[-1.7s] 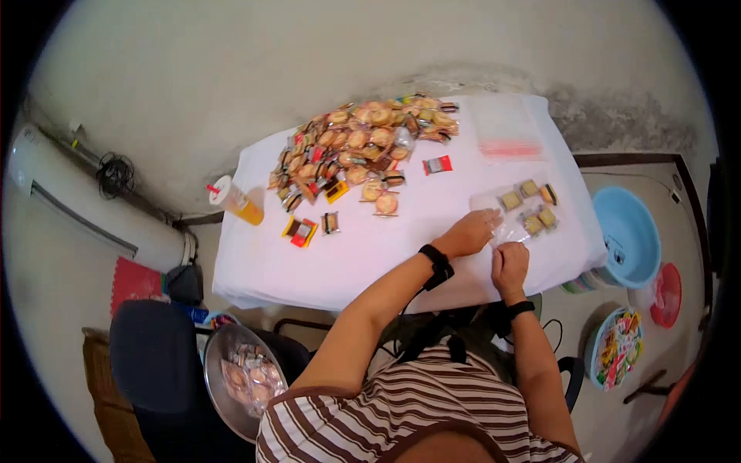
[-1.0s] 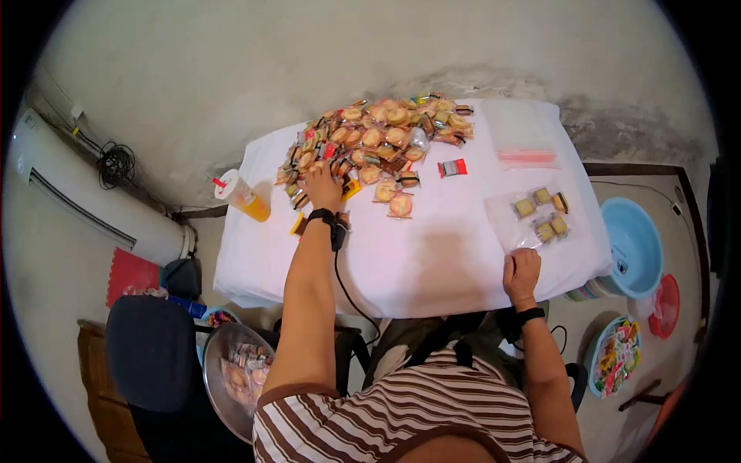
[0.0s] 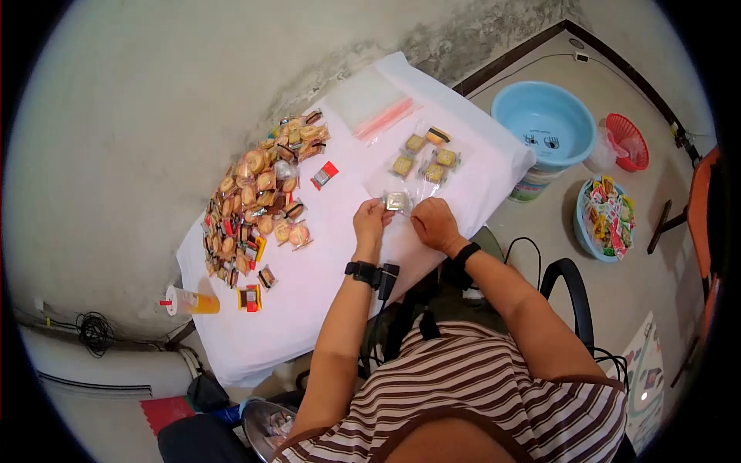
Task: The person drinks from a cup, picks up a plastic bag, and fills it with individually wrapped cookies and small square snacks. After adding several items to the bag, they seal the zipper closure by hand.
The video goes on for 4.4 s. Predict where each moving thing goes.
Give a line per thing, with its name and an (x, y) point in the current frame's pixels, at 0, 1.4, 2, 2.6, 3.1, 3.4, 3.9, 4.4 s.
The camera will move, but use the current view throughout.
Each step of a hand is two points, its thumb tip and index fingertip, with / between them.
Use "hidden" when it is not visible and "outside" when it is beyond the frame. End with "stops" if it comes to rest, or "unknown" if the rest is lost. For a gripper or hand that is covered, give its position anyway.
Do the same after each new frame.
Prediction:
clear zip bag: (415, 171) (422, 169) (424, 167) (402, 170) (393, 172) (393, 172) (400, 190) (406, 186)
wrapped square green snack: (396, 201) (411, 170) (396, 174) (382, 177) stops
wrapped square green snack: hidden hidden hidden hidden (293, 152) (301, 160) (381, 251) (396, 208)
left hand: (382, 199)/(383, 198) (412, 188)/(415, 182) (421, 167)/(422, 157) (344, 170)/(352, 166) (295, 153)/(295, 151) (299, 164)/(301, 159) (370, 256)/(363, 246) (387, 234)/(389, 223)
right hand: (413, 216)/(415, 214) (413, 218)/(414, 213) (411, 218)/(412, 214) (411, 218)/(411, 213) (388, 232)/(381, 214) (375, 231)/(371, 216) (411, 226)/(410, 219) (410, 232)/(410, 228)

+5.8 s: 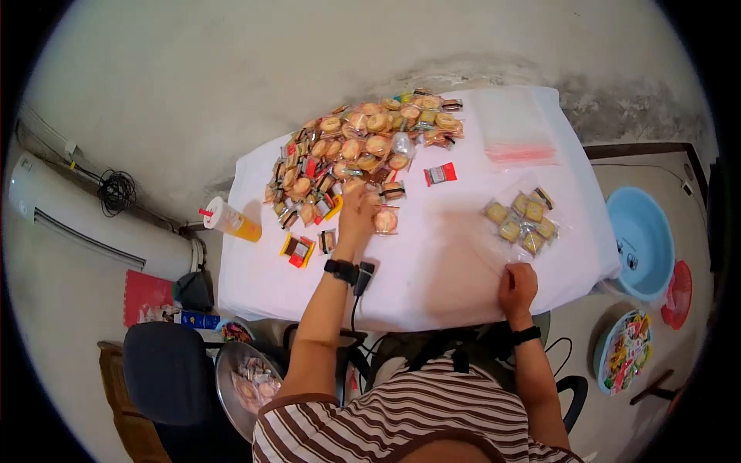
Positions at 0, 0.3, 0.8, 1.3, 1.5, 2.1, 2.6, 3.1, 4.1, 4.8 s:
wrapped square green snack: hidden hidden hidden (371, 157) (368, 170) (480, 261) (505, 241) hidden hidden hidden
wrapped square green snack: hidden hidden hidden hidden (374, 182) (374, 182) (374, 182) (374, 182) (365, 183) (505, 263)
left hand: (373, 200)/(365, 183) (372, 158)/(348, 138) (426, 193)/(426, 171) (378, 161)/(368, 149) (373, 166)/(372, 172) (475, 256)/(476, 253) (513, 254)/(509, 249) (504, 263)/(507, 257) (364, 186)/(359, 180) (491, 265)/(489, 252)
right hand: (507, 269)/(509, 265) (507, 268)/(508, 265) (506, 269)/(507, 265) (506, 270)/(508, 266) (505, 269)/(509, 268) (507, 277)/(511, 274) (499, 285)/(503, 280) (504, 278)/(505, 278) (507, 280)/(510, 279) (503, 286)/(505, 284)

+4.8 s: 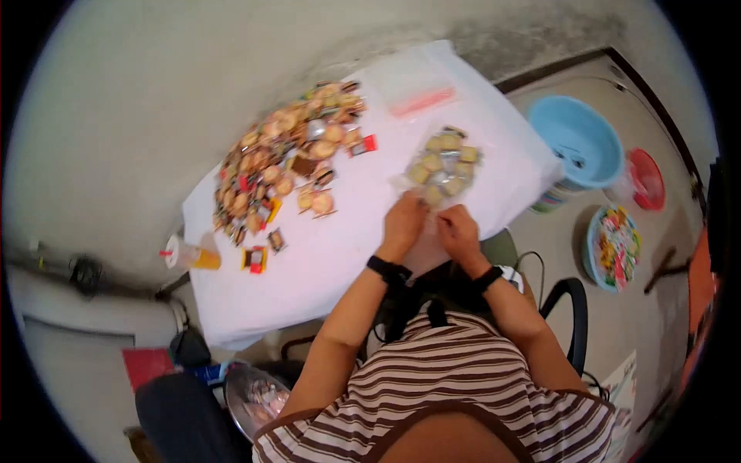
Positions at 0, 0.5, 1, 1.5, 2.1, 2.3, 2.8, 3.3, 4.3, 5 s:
clear zip bag: (440, 171) (440, 167) (438, 170) (442, 168) (444, 168) (447, 169) (448, 171) (449, 159) (445, 188) (445, 188)
wrapped square green snack: (323, 176) (323, 176) (326, 172) (321, 171) (418, 188) hidden hidden hidden hidden hidden
left hand: (425, 203)/(419, 193) (431, 190)/(427, 189) (333, 181)/(327, 170) (322, 170)/(320, 163) (428, 185)/(425, 175) (431, 186)/(430, 178) (395, 190)/(403, 174) (395, 150)/(396, 147) (390, 146)/(389, 145) (388, 150)/(385, 148)
right hand: (442, 217)/(442, 213) (444, 210)/(445, 209) (444, 213)/(445, 209) (448, 211)/(450, 207) (443, 219)/(443, 215) (443, 221)/(446, 215) (460, 225)/(460, 215) (491, 158)/(490, 148) (499, 137)/(500, 135) (499, 140)/(502, 140)

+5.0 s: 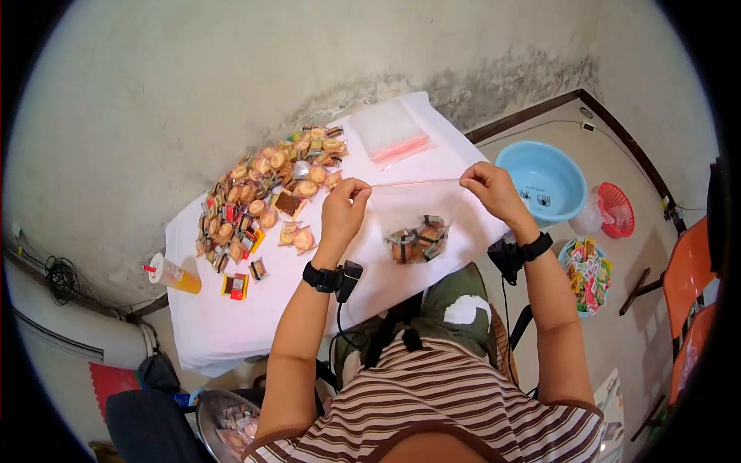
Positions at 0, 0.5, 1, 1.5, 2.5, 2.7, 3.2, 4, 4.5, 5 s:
clear zip bag: (416, 222) (415, 223) (418, 222) (419, 224) (425, 228) (428, 227) (427, 224) (424, 209) (426, 239) (426, 240)
left hand: (368, 188)/(365, 187) (364, 188)/(362, 187) (363, 190)/(364, 191) (367, 190)/(368, 189) (450, 192)/(446, 181) (449, 188)/(445, 185) (425, 183)/(421, 182) (384, 235)/(386, 233) (386, 270)/(388, 268) (392, 249)/(397, 237)
right hand: (463, 180)/(466, 180) (462, 181)/(466, 182) (464, 181)/(467, 181) (466, 181)/(470, 184) (459, 183)/(463, 182) (462, 183)/(465, 182) (459, 183)/(459, 182) (466, 234)/(465, 233) (453, 268)/(456, 268) (451, 245)/(454, 251)

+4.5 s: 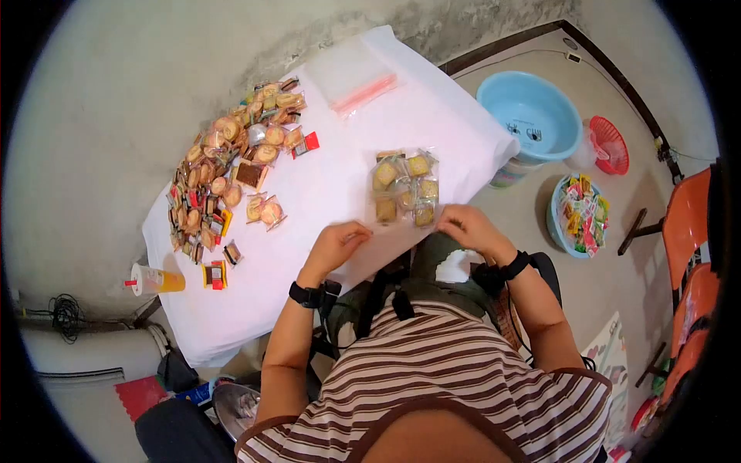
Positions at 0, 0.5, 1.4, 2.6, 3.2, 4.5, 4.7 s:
clear zip bag: (404, 194) (405, 192) (407, 190) (323, 242) (218, 423) hidden hidden
left hand: (364, 235)/(366, 232) (366, 211)/(370, 197) (385, 229)/(394, 207) (289, 253)/(306, 241) (217, 436)/(217, 424) (214, 299)/(204, 284) (274, 233)/(271, 211)
right hand: (440, 225)/(443, 225) (435, 195)/(439, 202) (440, 193)/(443, 202) (341, 216)/(334, 209) (313, 271)/(310, 271) (379, 73)/(374, 65) (375, 78)/(371, 75)

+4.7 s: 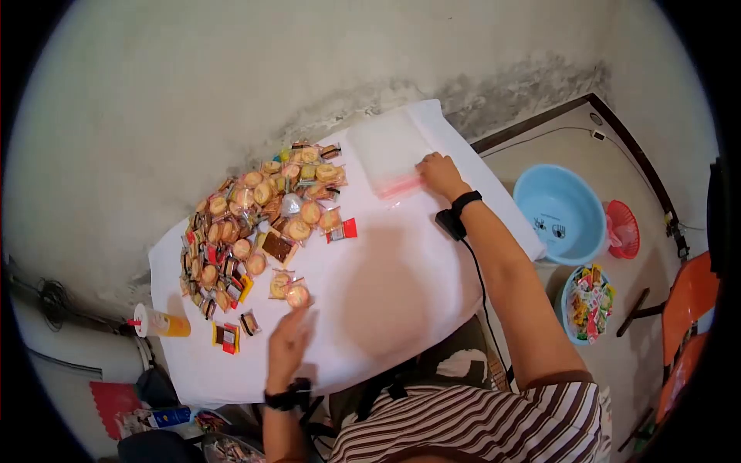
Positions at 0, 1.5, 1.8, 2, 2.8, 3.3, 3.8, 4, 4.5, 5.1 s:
clear zip bag: (387, 156) (390, 155) (386, 157) (387, 156) (391, 152) (392, 154) (381, 237) (372, 250) (428, 259) (427, 241)
left hand: (306, 327)/(305, 306) (345, 296)/(348, 288) (353, 291)/(355, 280) (388, 250)/(390, 230) (407, 192)/(411, 170) (412, 194)/(419, 174) (408, 247)/(390, 235) (399, 260)/(395, 256) (393, 271)/(391, 267) (420, 300)/(427, 291)
right hand: (423, 167)/(419, 162) (419, 149)/(421, 148) (410, 170)/(412, 169) (411, 166)/(413, 165) (415, 162)/(413, 160) (424, 170)/(422, 166) (416, 246)/(413, 242) (408, 269)/(406, 267) (480, 264)/(482, 255) (450, 287)/(452, 286)

